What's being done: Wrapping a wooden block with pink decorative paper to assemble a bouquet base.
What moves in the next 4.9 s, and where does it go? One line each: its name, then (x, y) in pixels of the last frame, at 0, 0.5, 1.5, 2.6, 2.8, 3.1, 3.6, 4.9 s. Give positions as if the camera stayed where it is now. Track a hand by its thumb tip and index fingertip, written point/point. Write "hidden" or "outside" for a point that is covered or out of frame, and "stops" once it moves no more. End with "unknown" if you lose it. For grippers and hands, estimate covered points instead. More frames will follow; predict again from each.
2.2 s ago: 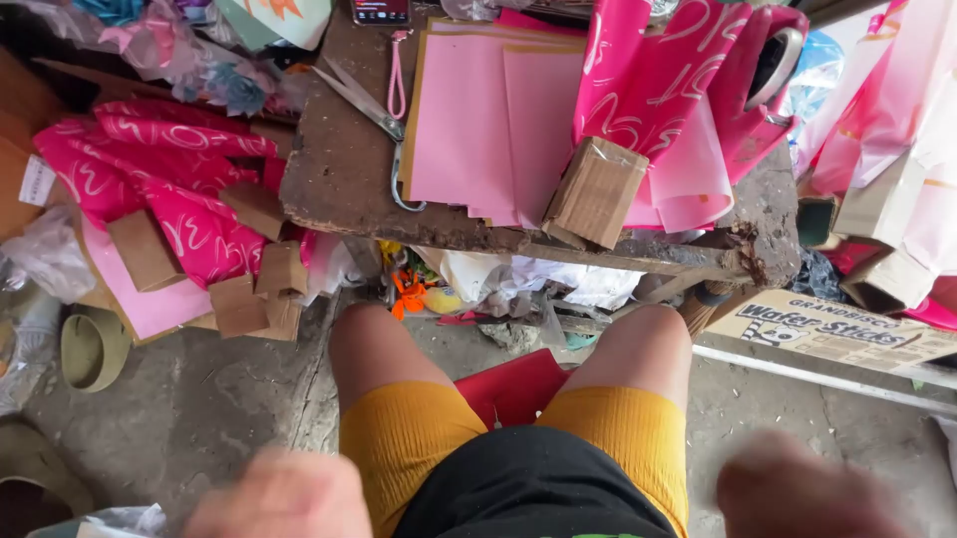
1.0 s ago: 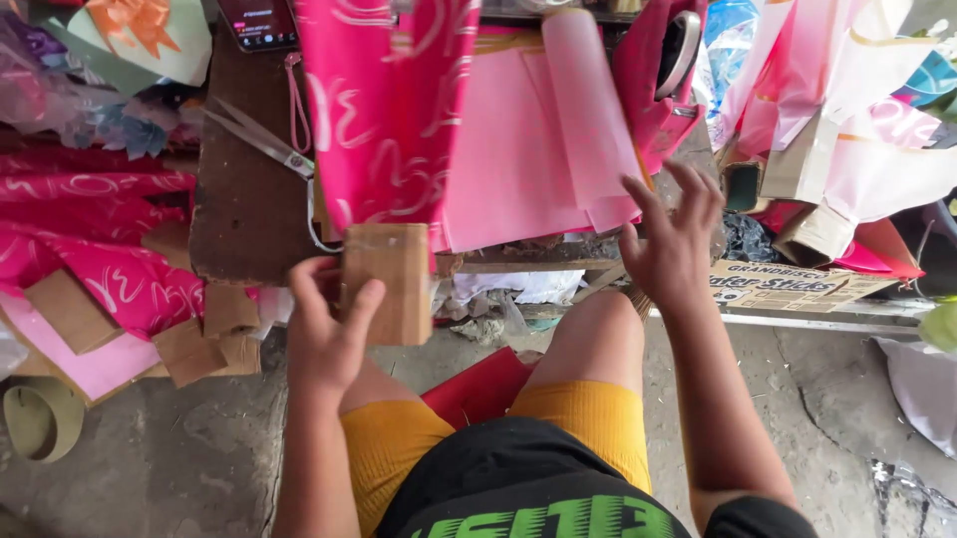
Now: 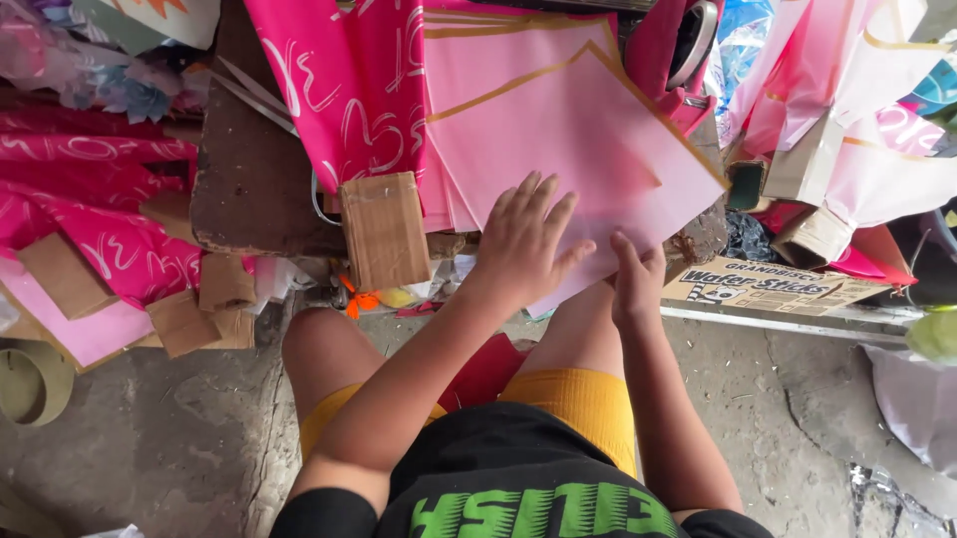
cardboard-covered block with hot pink lettered paper: (383, 217) (383, 217) (383, 217) (383, 217) (383, 217) (383, 217) (380, 221) (470, 323)
light pink gold-edged paper sheet: (576, 167) (548, 173) (535, 175) (542, 201) (542, 201) (548, 198) (536, 203) (531, 193)
left hand: (590, 245)/(572, 195) (540, 205)/(558, 162) (549, 172)/(534, 165) (540, 156)/(529, 137) (545, 157)/(526, 139) (559, 147)/(512, 104) (383, 213)/(326, 201) (480, 327)/(427, 290)
right hand: (615, 233)/(622, 227) (597, 243)/(588, 238) (597, 279)/(614, 222) (553, 277)/(551, 256) (555, 269)/(555, 257) (549, 269)/(549, 251) (532, 288)/(538, 274) (507, 304)/(504, 289)

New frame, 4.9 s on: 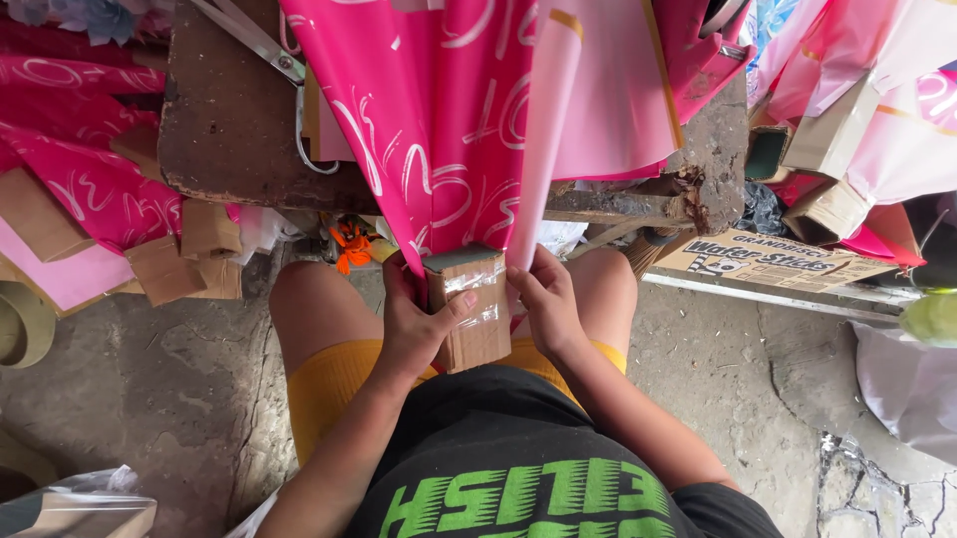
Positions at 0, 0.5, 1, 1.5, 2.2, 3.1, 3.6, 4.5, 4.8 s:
cardboard-covered block with hot pink lettered paper: (468, 288) (476, 265) (481, 251) (487, 264) (477, 294) (467, 273) (460, 250) (485, 287) (484, 280)
light pink gold-edged paper sheet: (543, 149) (624, 113) (611, 105) (587, 105) (552, 156) (568, 144) (549, 155) (573, 139) (570, 141)
left hand: (479, 294)/(424, 251) (485, 297)/(428, 215) (485, 280)/(433, 200) (491, 285)/(439, 232) (484, 305)/(428, 248) (469, 286)/(420, 227) (457, 236)/(415, 201) (486, 277)/(444, 244) (495, 280)/(442, 236)
right hand: (508, 269)/(505, 253) (540, 262)/(529, 271) (540, 245)/(530, 254) (539, 225)/(539, 230) (523, 248)/(524, 245) (533, 238)/(541, 233) (532, 232)/(542, 226) (528, 250)/(536, 242) (533, 261)/(532, 253)

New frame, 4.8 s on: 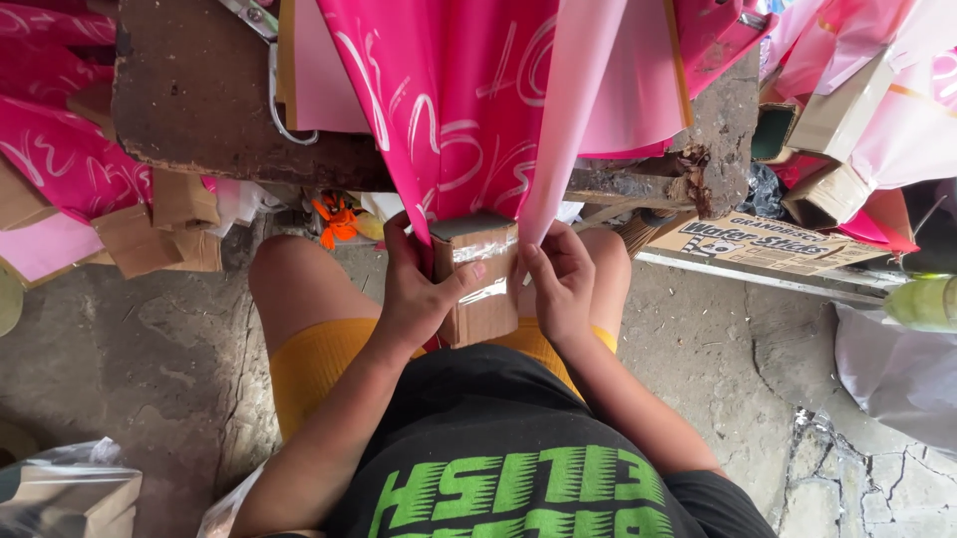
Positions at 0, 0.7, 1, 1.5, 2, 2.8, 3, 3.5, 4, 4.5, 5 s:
cardboard-covered block with hot pink lettered paper: (476, 262) (466, 244) (477, 244) (425, 248) (377, 126) (377, 126) (377, 126) (377, 126) (377, 126) (377, 126) (405, 151)
light pink gold-edged paper sheet: (571, 112) (591, 101) (618, 91) (546, 136) (539, 143) (556, 175) (556, 172) (554, 169) (558, 172) (561, 154) (548, 170)
left hand: (487, 263)/(431, 214) (469, 271)/(401, 205) (480, 274)/(409, 205) (420, 247)/(368, 191) (372, 95)/(277, 33) (609, 81)/(568, 24) (593, 79)/(568, 69) (581, 63)/(564, 69) (578, 59)/(563, 40) (355, 193)/(307, 167) (430, 216)/(351, 163)
right hand: (527, 242)/(526, 233) (513, 249)/(519, 238) (522, 237)/(524, 225) (534, 207)/(530, 207) (547, 219)/(537, 210) (546, 254)/(555, 243) (558, 254)/(557, 234) (545, 259)/(550, 233) (542, 252)/(550, 236) (538, 252)/(554, 245) (521, 249)/(539, 245)

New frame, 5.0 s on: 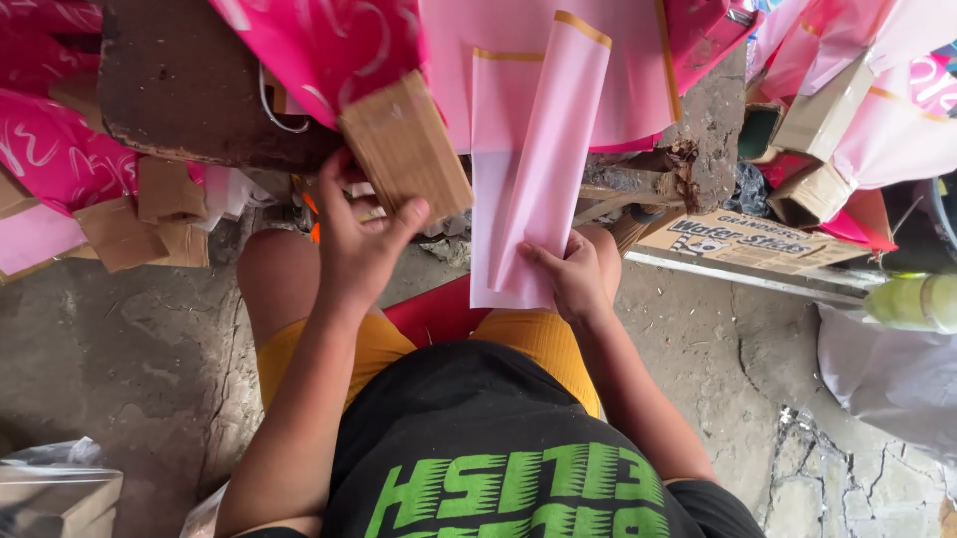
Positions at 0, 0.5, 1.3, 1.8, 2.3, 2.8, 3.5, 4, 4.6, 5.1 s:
cardboard-covered block with hot pink lettered paper: (399, 140) (468, 260) (471, 274) (473, 270) (465, 259) (472, 257) (468, 252) (475, 257) (465, 251) (460, 247)
light pink gold-edged paper sheet: (541, 164) (559, 195) (577, 131) (574, 132) (555, 133) (578, 127) (588, 126) (585, 127) (582, 124) (576, 108)
left hand: (424, 206)/(345, 152) (484, 267)/(443, 221) (488, 267)/(452, 225) (488, 267)/(447, 226) (479, 264)/(428, 223) (487, 269)/(440, 228) (479, 270)/(420, 225) (488, 275)/(435, 228) (476, 271)/(424, 225) (473, 263)/(431, 223)
right hand: (514, 242)/(532, 239) (509, 234)/(519, 225) (507, 240)/(517, 232) (513, 249)/(514, 243) (496, 267)/(505, 250) (527, 252)/(533, 247) (500, 260)/(507, 253) (525, 249)/(527, 247) (514, 254)/(510, 253) (504, 246)/(506, 244)

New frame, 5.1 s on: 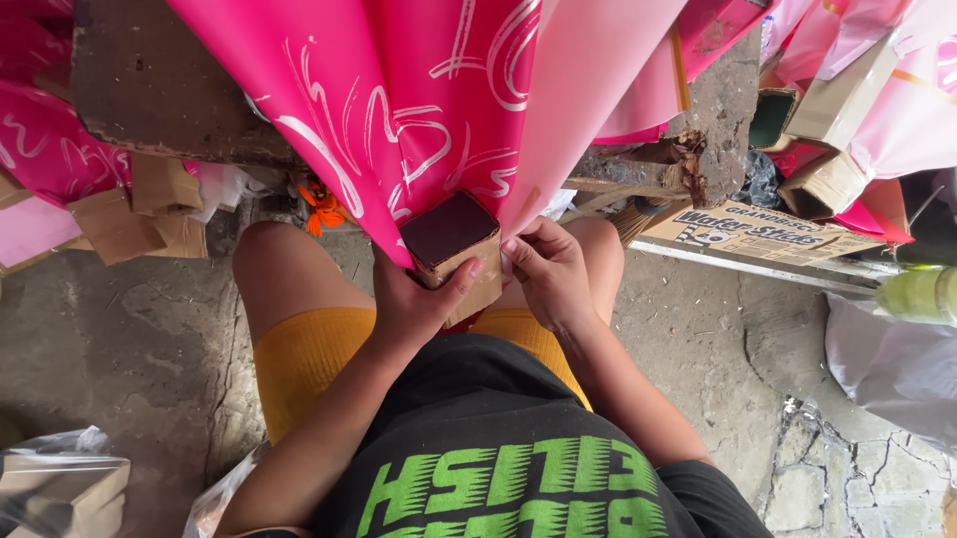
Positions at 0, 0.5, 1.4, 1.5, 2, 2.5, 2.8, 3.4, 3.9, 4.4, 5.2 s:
cardboard-covered block with hot pink lettered paper: (453, 245) (452, 238) (447, 241) (446, 236) (454, 235) (451, 236) (452, 238) (454, 235) (450, 229) (476, 215) (503, 221)
light pink gold-edged paper sheet: (577, 96) (579, 78) (597, 86) (578, 82) (586, 77) (579, 85) (603, 81) (578, 75) (570, 61) (610, 42) (662, 77)
left hand: (467, 261)/(423, 219) (475, 259)/(435, 211) (471, 268)/(440, 215) (466, 260)/(438, 213) (479, 262)/(444, 209) (476, 261)/(438, 206) (473, 262)/(440, 209) (476, 254)/(441, 203) (476, 247)/(442, 201) (494, 239)/(441, 171) (505, 260)/(462, 182)
right hand: (501, 241)/(504, 239) (501, 228)/(504, 229) (498, 242)/(500, 246) (503, 250)/(503, 235) (506, 250)/(513, 241) (512, 236)/(511, 230) (513, 242)/(520, 235) (506, 229)/(514, 226) (490, 255)/(506, 220) (504, 250)/(538, 212) (548, 237)/(560, 220)

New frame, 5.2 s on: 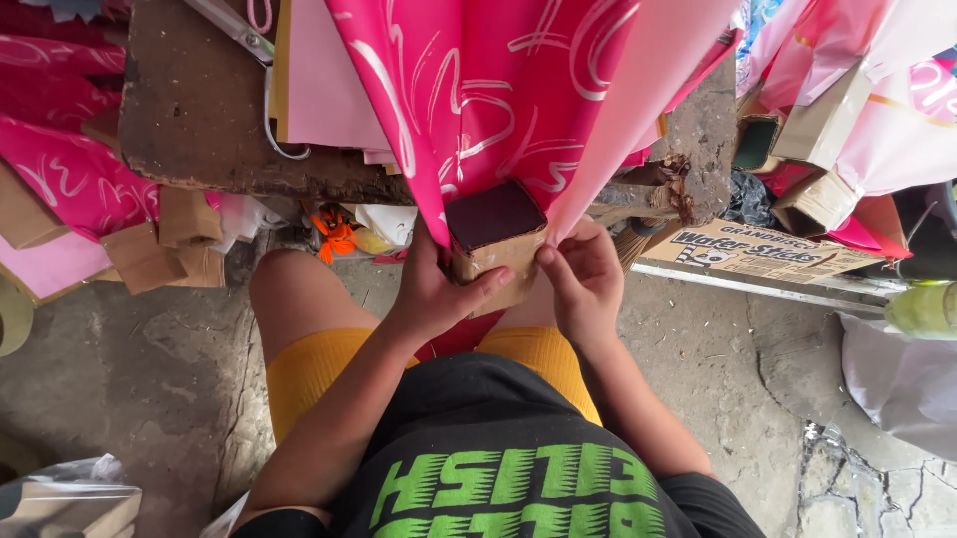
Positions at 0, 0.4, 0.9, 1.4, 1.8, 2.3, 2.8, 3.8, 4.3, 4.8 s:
cardboard-covered block with hot pink lettered paper: (496, 235) (498, 236) (487, 235) (495, 238) (495, 239) (489, 238) (499, 242) (461, 275) (457, 273) (446, 268)
light pink gold-edged paper sheet: (636, 102) (633, 97) (616, 98) (632, 100) (629, 100) (622, 103) (638, 107) (551, 122) (543, 127) (556, 121)
left hand: (500, 271)/(458, 200) (502, 274)/(456, 200) (495, 272)/(449, 202) (501, 274)/(460, 205) (504, 278)/(462, 208) (494, 272)/(450, 208) (500, 280)/(456, 214) (476, 297)/(438, 246) (473, 296)/(434, 246) (460, 298)/(424, 247)
right hand: (540, 250)/(552, 234) (553, 236)/(558, 237) (543, 252)/(539, 235) (539, 251)/(549, 238) (551, 232)/(559, 240) (538, 241)/(547, 248) (552, 228)/(558, 231) (505, 248)/(510, 256) (505, 262)/(493, 259) (502, 262)/(498, 267)

